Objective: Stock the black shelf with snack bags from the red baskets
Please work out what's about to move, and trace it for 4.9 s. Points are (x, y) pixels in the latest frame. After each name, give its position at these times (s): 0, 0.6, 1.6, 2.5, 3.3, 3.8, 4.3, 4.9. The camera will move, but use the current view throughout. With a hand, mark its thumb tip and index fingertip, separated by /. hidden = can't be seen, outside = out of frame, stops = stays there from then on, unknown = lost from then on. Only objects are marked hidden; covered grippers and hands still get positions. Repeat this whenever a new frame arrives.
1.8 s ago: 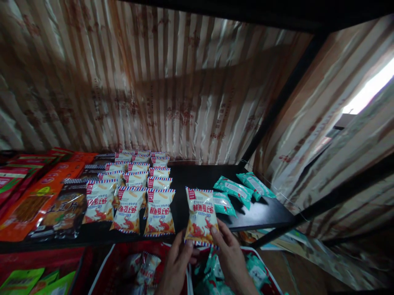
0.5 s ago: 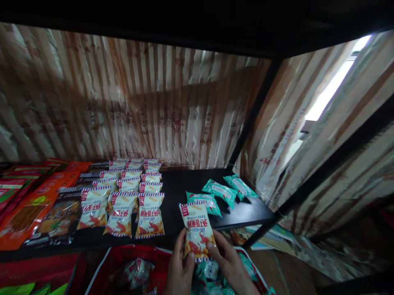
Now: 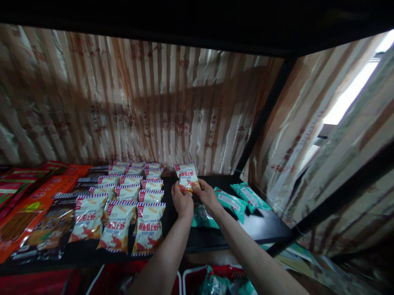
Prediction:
cream shrimp snack bag with striped edges: (188, 178) (172, 172) hidden (170, 178) stops
left hand: (183, 192)/(178, 181) (173, 179)/(168, 176) unknown
right hand: (192, 187)/(191, 179) (178, 175)/(178, 174) unknown

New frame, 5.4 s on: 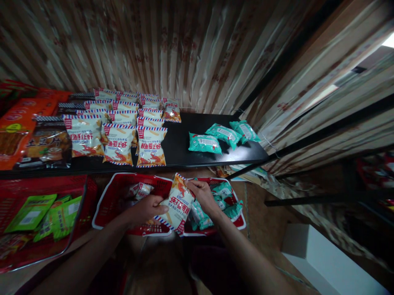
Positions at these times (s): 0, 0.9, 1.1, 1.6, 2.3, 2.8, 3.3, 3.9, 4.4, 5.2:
cream shrimp snack bag with striped edges: (176, 204) (160, 211) (162, 204) (158, 204) (159, 201) (161, 203) (158, 210) (151, 214) (153, 211) (165, 204)
left hand: (170, 210)/(168, 211) (155, 185)/(151, 192) (151, 183)/(147, 191) (143, 189)/(139, 193) (141, 185)/(141, 190) (142, 187)/(140, 190) (146, 190)/(142, 194) (145, 187)/(143, 189) (145, 188)/(144, 189) (157, 191)/(156, 191)
right hand: (185, 182)/(185, 191) (172, 227)/(173, 225) (172, 219)/(175, 217) (167, 219)/(170, 217) (167, 220)/(171, 219) (164, 229)/(166, 224) (161, 237)/(162, 237) (161, 233)/(159, 229) (172, 211)/(172, 212) (178, 210)/(172, 209)

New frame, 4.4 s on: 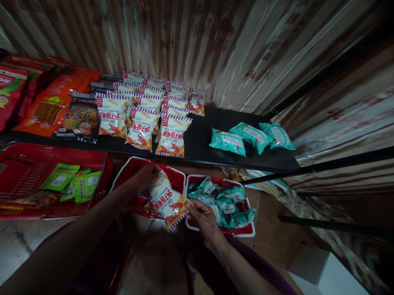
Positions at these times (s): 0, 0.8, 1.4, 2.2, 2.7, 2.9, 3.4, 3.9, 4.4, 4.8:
cream shrimp snack bag with striped edges: (167, 199) (179, 194) (177, 194) (179, 193) (181, 191) (180, 191) (175, 195) (171, 197) stops
left hand: (161, 175)/(160, 176) (172, 180)/(171, 181) (167, 179)/(166, 176) (166, 177)/(165, 175) (168, 177)/(167, 176) (169, 177)/(168, 176) (168, 179)/(169, 180) (162, 176)/(163, 179) stops
right hand: (185, 203)/(184, 203) (191, 203)/(185, 200) (175, 225)/(171, 215) (189, 203)/(192, 206) (189, 204)/(193, 207) (188, 204)/(191, 207) (186, 205)/(188, 209) (187, 204)/(187, 209) (192, 200)/(191, 198) (181, 212)/(180, 194)

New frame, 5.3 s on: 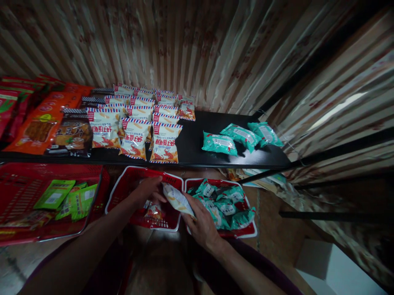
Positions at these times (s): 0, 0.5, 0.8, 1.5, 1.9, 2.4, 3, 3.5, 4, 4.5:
cream shrimp snack bag with striped edges: (179, 201) (186, 203) (190, 198) (202, 189) (202, 187) (203, 184) (203, 180) (207, 171) (211, 168) (209, 157)
left hand: (165, 179)/(163, 187) (171, 178)/(174, 187) (177, 185)/(178, 190) (203, 183)/(199, 176) (203, 181)/(199, 177) (201, 186)/(199, 180) (201, 185)/(197, 181) (204, 182)/(202, 172) (206, 175)/(206, 169) (200, 165)/(197, 157)
right hand: (185, 214)/(182, 194) (195, 210)/(190, 198) (199, 205)/(193, 196) (213, 197)/(205, 186) (215, 188)/(205, 183) (215, 184)/(205, 180) (214, 179)/(206, 177) (215, 179)/(208, 174) (220, 176)/(212, 173) (219, 167)/(212, 161)

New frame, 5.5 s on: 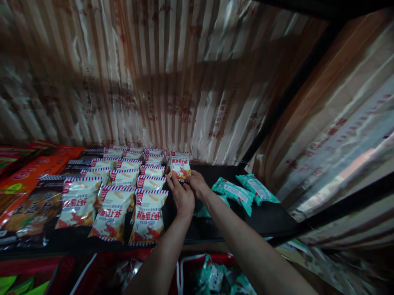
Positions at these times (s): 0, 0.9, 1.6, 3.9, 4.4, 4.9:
cream shrimp snack bag with striped edges: (180, 167) (176, 167) (176, 168) (174, 173) stops
left hand: (184, 185)/(175, 173) (180, 186)/(173, 175) (181, 191)/(174, 179) outside/(148, 294) (151, 293)/(153, 259) (147, 282)/(147, 286)
right hand: (183, 173)/(183, 172) (183, 176)/(183, 172) (180, 176)/(182, 174) outside/(165, 281) outside/(191, 262) outside/(173, 275)

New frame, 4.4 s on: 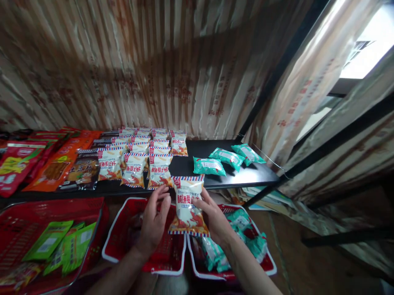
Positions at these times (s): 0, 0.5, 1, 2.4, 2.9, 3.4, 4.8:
cream shrimp snack bag with striped edges: (188, 205) (176, 208) (169, 213) (159, 214) (164, 215) (169, 221) (191, 201)
left hand: (167, 196)/(167, 188) (165, 193)/(164, 198) (155, 195)/(158, 197) (151, 192)/(148, 201) (157, 192)/(156, 201) (164, 195)/(159, 205) (178, 211)/(182, 209)
right hand: (192, 200)/(190, 186) (181, 206)/(179, 195) (173, 212)/(171, 199) (160, 231)/(162, 216) (167, 232)/(167, 221) (183, 199)/(179, 201) (204, 186)/(205, 190)

